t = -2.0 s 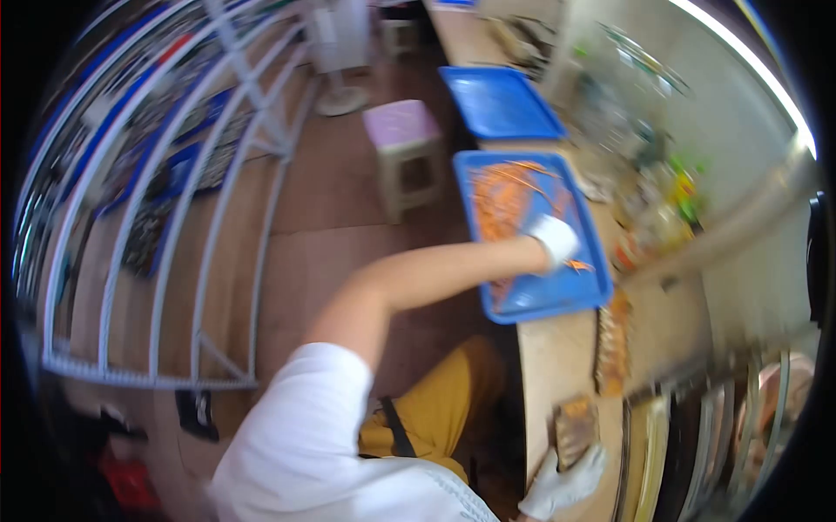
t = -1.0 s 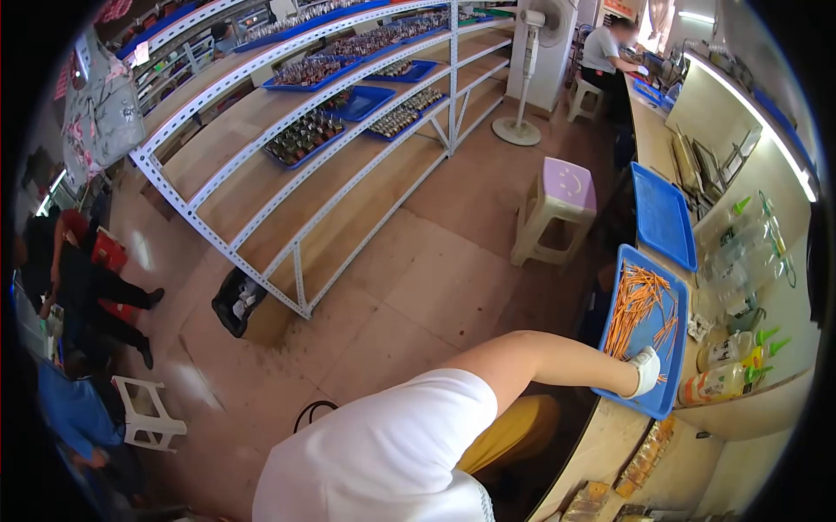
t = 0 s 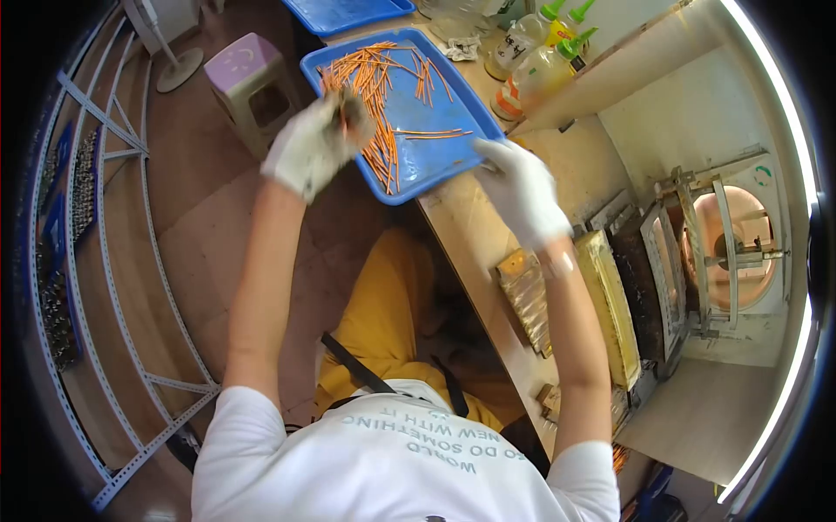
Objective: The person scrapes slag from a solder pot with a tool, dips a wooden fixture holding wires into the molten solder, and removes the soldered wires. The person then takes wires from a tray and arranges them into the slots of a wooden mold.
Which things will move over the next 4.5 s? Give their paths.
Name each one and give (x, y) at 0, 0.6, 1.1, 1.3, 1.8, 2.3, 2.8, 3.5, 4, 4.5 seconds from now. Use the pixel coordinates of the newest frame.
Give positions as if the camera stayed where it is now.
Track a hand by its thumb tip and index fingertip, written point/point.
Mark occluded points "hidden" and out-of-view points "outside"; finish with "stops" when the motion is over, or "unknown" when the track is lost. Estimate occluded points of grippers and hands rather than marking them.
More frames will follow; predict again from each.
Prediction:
bunch of orange wires: (345, 115) (334, 257) (333, 254) (357, 224) (400, 133) (410, 129) (412, 109) (522, 296) (509, 327) (519, 347)
slotted wooden mold: (525, 300) (525, 300) (525, 300) (525, 300) (525, 300) (525, 300) (525, 300) (525, 300) (526, 301) (536, 329)
left hand: (334, 94)/(352, 93) (332, 254)/(342, 251) (333, 251)/(342, 250) (363, 250)/(377, 234) (403, 120)/(409, 124) (399, 100)/(409, 100) (398, 77)/(412, 78) (538, 303)/(529, 310) (530, 328)/(524, 333) (539, 358)/(526, 362)
right hand: (485, 170)/(480, 150) (399, 164)/(415, 134) (436, 135)/(438, 132) (424, 126)/(430, 121) (424, 103)/(433, 108) (429, 106)/(418, 99) (435, 153)/(439, 168) (523, 330)/(509, 339) (534, 331)/(566, 309) (565, 353)/(557, 348)

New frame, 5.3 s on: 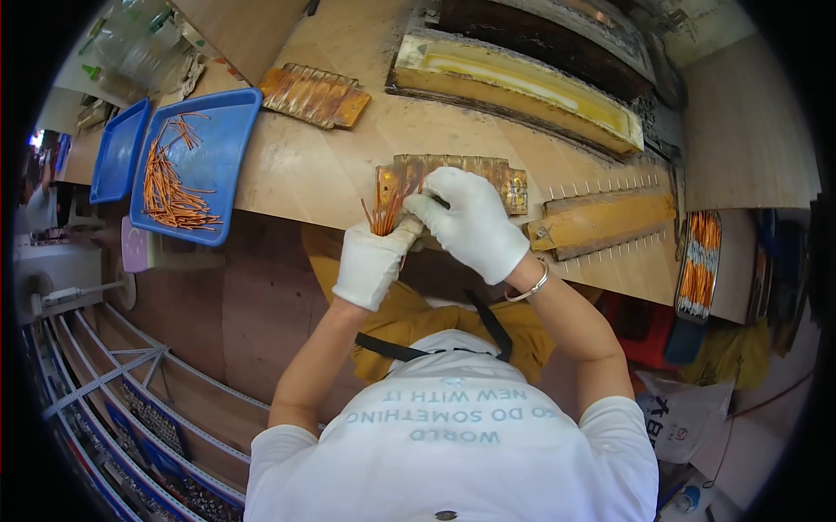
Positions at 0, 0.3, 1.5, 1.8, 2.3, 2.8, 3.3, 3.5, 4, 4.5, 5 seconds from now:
bunch of orange wires: (385, 230) (331, 253) (390, 256) (429, 239) (573, 325) hidden hidden hidden (576, 315) (591, 359) (587, 356)
single orange wire: (408, 209) (411, 186) (403, 185) stops
left hand: (412, 222)/(415, 233) (332, 228)/(356, 231) (405, 238)/(426, 236) (443, 235)/(456, 225) (609, 306)/(593, 307) (514, 207)/(503, 207) (612, 335)/(599, 330) (609, 324)/(594, 320) (598, 310)/(595, 303) (609, 358)/(606, 357) (605, 359)/(597, 355)
right hand: (417, 200)/(434, 204) (406, 165)/(431, 178) (401, 222)/(412, 228) (451, 218)/(456, 223) (604, 289)/(601, 291) (615, 296)/(617, 299) (616, 325)/(612, 323) (621, 330)/(614, 330) (627, 338)/(615, 335) (629, 387)/(609, 371) (617, 375)/(609, 374)

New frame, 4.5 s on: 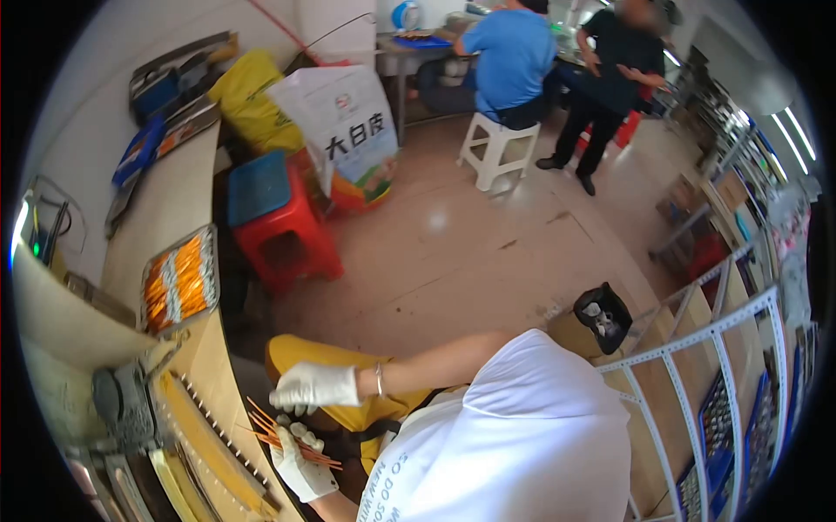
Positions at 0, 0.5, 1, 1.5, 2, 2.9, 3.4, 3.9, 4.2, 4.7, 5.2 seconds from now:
bunch of orange wires: (290, 441) (293, 441) (293, 442) (300, 458) (291, 503) outside outside outside outside outside outside
single orange wire: hidden hidden hidden (272, 407) (293, 482) outside outside outside outside outside outside
left hand: (275, 427)/(280, 419) (281, 423)/(287, 420) (287, 423)/(287, 421) (276, 447)/(273, 435) (272, 494)/(277, 483) outside outside outside outside outside outside
right hand: (272, 399)/(284, 410) (276, 418)/(285, 416) (273, 421)/(285, 418) (256, 399)/(269, 402) (255, 487)/(266, 482) outside outside outside outside outside outside

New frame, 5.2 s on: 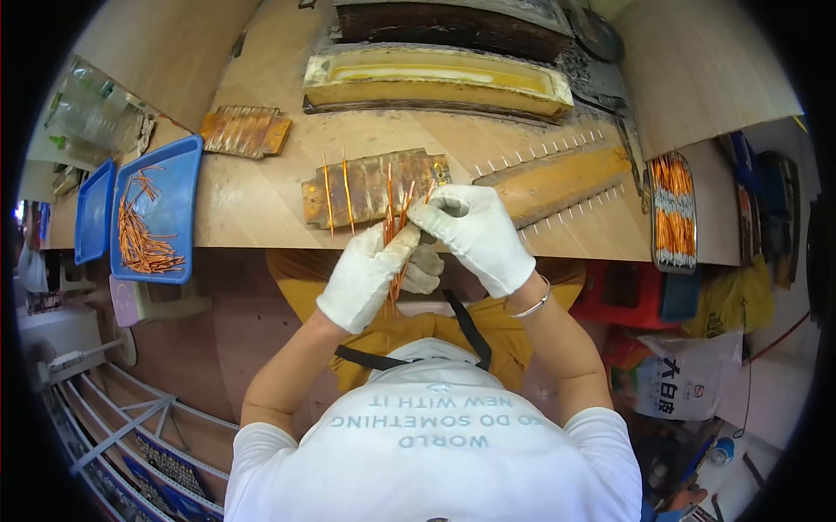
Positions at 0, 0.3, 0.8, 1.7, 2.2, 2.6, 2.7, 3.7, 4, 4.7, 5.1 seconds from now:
bunch of orange wires: (395, 238) (370, 233) (297, 267) (351, 255) (365, 251) (356, 248) (348, 246) (298, 264) (297, 269) (251, 261) (406, 200)
single orange wire: (421, 211) (392, 210) (368, 186) stops
single orange wire: hidden hidden hidden (368, 213) (387, 211) (380, 211) (379, 201) (385, 187) stops
left hand: (415, 227)/(430, 238) (389, 229)/(401, 229) (306, 253)/(327, 259) (369, 238)/(388, 236) (386, 236)/(400, 250) (376, 235)/(389, 248) (366, 235)/(383, 247) (299, 242)/(325, 236) (297, 247)/(324, 241) (231, 236)/(247, 215) (421, 188)/(423, 172)
right hand: (413, 211)/(422, 229) (386, 209)/(403, 217) (354, 168)/(380, 171) (361, 221)/(365, 228) (387, 216)/(392, 222) (372, 219)/(385, 223) (367, 209)/(381, 215) (384, 197)/(382, 182) (381, 195)/(368, 183) (346, 306)/(335, 291) (474, 259)/(435, 236)

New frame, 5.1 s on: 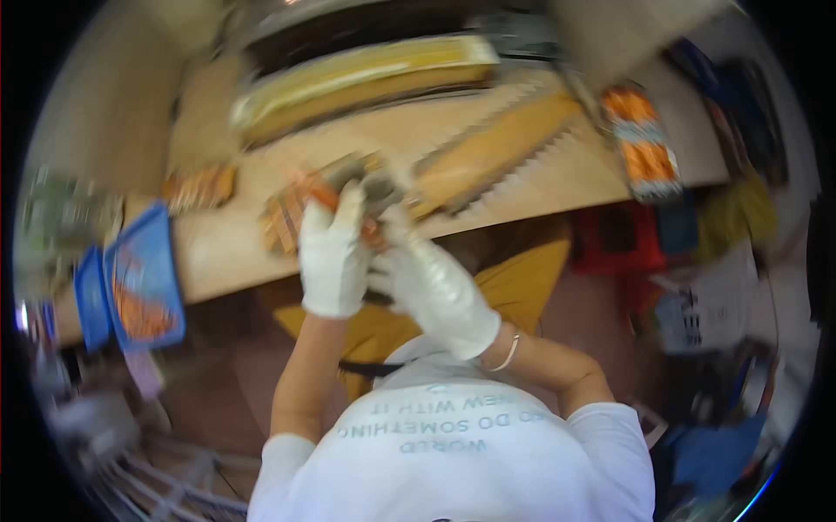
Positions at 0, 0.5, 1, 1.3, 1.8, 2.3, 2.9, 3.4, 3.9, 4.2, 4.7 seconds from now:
bunch of orange wires: (337, 209) (538, 285) (514, 326) (510, 357) (523, 359) (478, 285) (408, 243) (322, 291) (301, 308) (294, 315) (229, 289)
single orange wire: hidden hidden hidden hidden hidden (552, 308) (424, 215) (336, 191) (331, 192) (341, 191) (333, 193)
left hand: (345, 193)/(349, 177) (557, 294)/(549, 273) (529, 332)/(532, 299) (533, 355)/(530, 332) (558, 354)/(542, 322) (502, 279)/(494, 271) (425, 245)/(433, 259) (334, 290)/(356, 294) (313, 304)/(334, 306) (305, 309)/(329, 314) (231, 268)/(247, 262)
right hand: (412, 246)/(374, 234) (573, 290)/(564, 288) (569, 324)/(557, 320) (548, 360)/(542, 356) (558, 337)/(558, 329) (582, 277)/(566, 273) (416, 225)/(425, 228) (326, 175)/(353, 178) (336, 186)/(352, 180) (355, 203)/(345, 194) (376, 170)/(381, 159)

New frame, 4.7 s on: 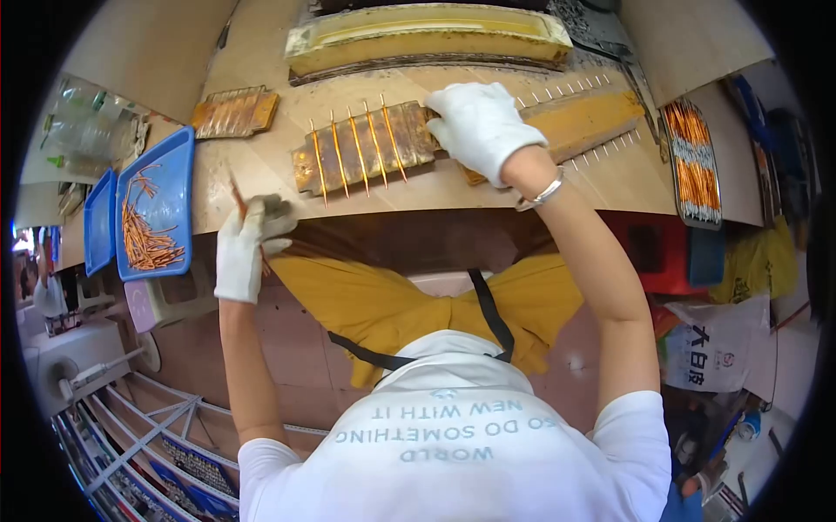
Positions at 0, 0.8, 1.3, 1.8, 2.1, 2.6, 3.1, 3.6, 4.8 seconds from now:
bunch of orange wires: (248, 222) (268, 265) (363, 232) (292, 268) (257, 288) (267, 253) (346, 228) (360, 219) (346, 244)
single orange wire: hidden hidden hidden hidden hidden hidden hidden (409, 198) (401, 134)
left hand: (256, 198)/(275, 197) (273, 249)/(297, 249) (371, 203)/(392, 199) (284, 185)/(315, 144) (252, 270)/(274, 253) (275, 239)/(305, 231) (359, 217)/(388, 224) (378, 206)/(407, 215) (361, 244)/(381, 258)
right hand: (440, 122)/(446, 113) (378, 98)/(380, 91) (460, 252)/(461, 252) (448, 230)/(450, 221) (438, 189)/(407, 135) (387, 191)/(367, 145) (377, 184)/(380, 154) (406, 162)/(417, 179) (400, 99)/(424, 114)

